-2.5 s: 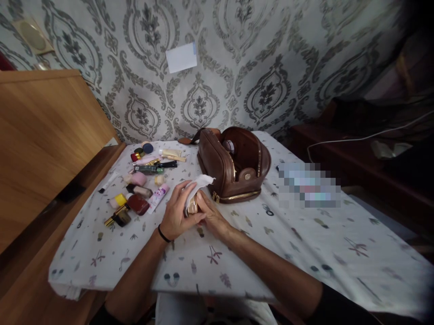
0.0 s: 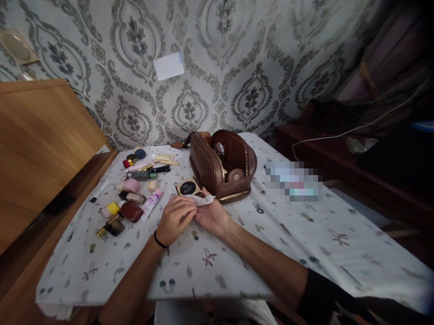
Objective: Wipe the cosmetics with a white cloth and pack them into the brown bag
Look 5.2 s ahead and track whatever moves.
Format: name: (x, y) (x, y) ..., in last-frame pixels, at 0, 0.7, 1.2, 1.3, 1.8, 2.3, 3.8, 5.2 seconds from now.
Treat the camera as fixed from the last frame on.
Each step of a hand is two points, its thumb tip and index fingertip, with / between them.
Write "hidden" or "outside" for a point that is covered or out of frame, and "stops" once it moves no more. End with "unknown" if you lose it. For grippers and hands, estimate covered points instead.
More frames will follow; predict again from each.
white cloth: (200, 200) (178, 193) (166, 186) (166, 186) (173, 181) (175, 185) hidden (186, 194)
gold and black square compact: (189, 189) (190, 190) (184, 191) (184, 192) (182, 198) (187, 194) (188, 190) (230, 152)
left hand: (195, 210)/(200, 211) (179, 197)/(178, 196) (177, 194)/(173, 186) (176, 193)/(171, 185) (178, 196)/(176, 184) (185, 199)/(179, 185) (177, 199)/(170, 179) (238, 156)/(236, 143)
right hand: (197, 186)/(193, 195) (198, 187)/(187, 189) (193, 193)/(189, 190) (192, 195)/(188, 190) (188, 198)/(184, 194) (193, 193)/(194, 185) (192, 195)/(196, 186) (197, 211)/(188, 214)

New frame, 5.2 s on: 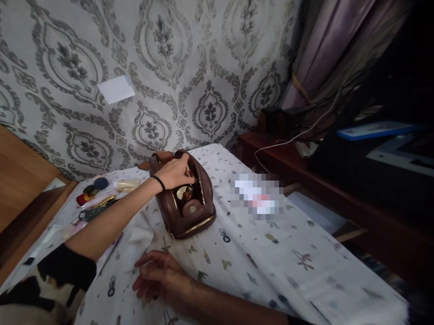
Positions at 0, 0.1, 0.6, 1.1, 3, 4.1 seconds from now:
left hand: (194, 180)/(190, 165) (194, 181)/(190, 167) (195, 180)/(192, 167) (177, 200)/(173, 193) (154, 261)/(162, 244) (21, 279)/(35, 267)
right hand: (137, 271)/(137, 267) (137, 270)/(137, 266) (137, 270)/(137, 266) (139, 266)/(138, 264) (140, 257)/(140, 257) (144, 248)/(140, 246)

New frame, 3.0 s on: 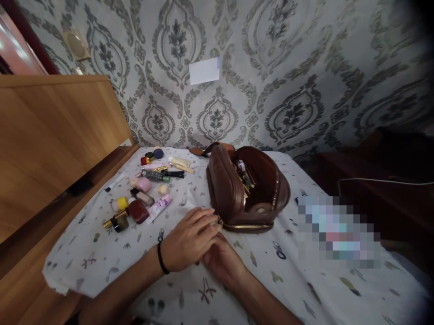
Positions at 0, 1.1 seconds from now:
left hand: (215, 237)/(223, 227) (111, 199)/(117, 196)

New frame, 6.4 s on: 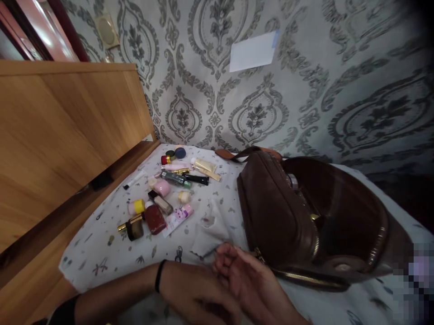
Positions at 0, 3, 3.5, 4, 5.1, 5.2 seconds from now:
white cloth: (212, 229) (212, 229) (212, 229) (212, 229) (223, 240) (204, 219)
foundation bottle with black cap: (161, 202) (212, 243) (212, 243) (212, 241) (215, 251) (208, 244)
right hand: (235, 248)/(221, 251) (230, 267)/(217, 274) (227, 269)/(216, 273) (230, 265)/(217, 272) (232, 284)/(221, 259) (227, 288)/(217, 261)

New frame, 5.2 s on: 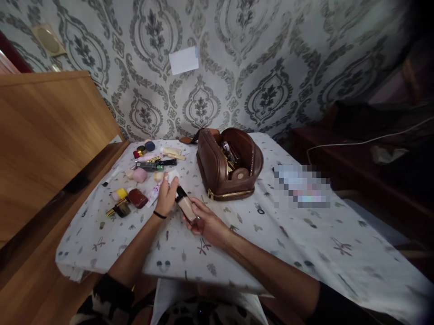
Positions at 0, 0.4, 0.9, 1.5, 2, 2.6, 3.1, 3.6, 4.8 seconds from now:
white cloth: (172, 177) (180, 182) (175, 182) (179, 184) (179, 183) (182, 192) (176, 187) (172, 185) (178, 193)
foundation bottle with black cap: (185, 205) (187, 207) (184, 208) (186, 208) (186, 205) (193, 192) (186, 205) (183, 203) (187, 209)
left hand: (177, 178)/(177, 178) (180, 183)/(176, 176) (176, 182)/(175, 178) (179, 185)/(177, 178) (185, 190)/(181, 182) (172, 185)/(178, 186) (178, 185)/(175, 180) (176, 183)/(177, 180) (181, 188)/(181, 194)
right hand: (189, 204)/(185, 200) (189, 202)/(184, 203) (188, 205)/(182, 201) (188, 205)/(185, 208) (190, 204)/(185, 203) (194, 200)/(192, 190) (185, 220)/(185, 195) (184, 212)/(185, 209) (188, 218)/(189, 214)

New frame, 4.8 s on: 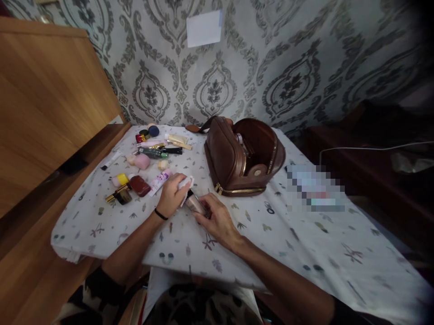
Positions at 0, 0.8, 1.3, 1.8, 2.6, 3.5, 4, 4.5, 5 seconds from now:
white cloth: (186, 185) (208, 193) (198, 187) (202, 197) (201, 204) (200, 204) (190, 187) stops
foundation bottle with black cap: (195, 202) (210, 183) (206, 189) (212, 186) (211, 191) (205, 189) (205, 193) (208, 202) (213, 191)
left hand: (190, 179)/(189, 186) (199, 196)/(212, 182) (192, 194)/(204, 177) (201, 196)/(208, 193) (200, 196)/(205, 193) (198, 200)/(198, 195) (187, 193)/(196, 172) (203, 203)/(201, 182) (209, 190)/(201, 170)
right hand: (195, 212)/(197, 207) (211, 189)/(207, 187) (210, 187)/(204, 188) (214, 186)/(210, 184) (214, 186)/(212, 187) (208, 188)/(205, 189) (210, 188)/(204, 191) (215, 184)/(198, 194) (232, 180)/(217, 188)

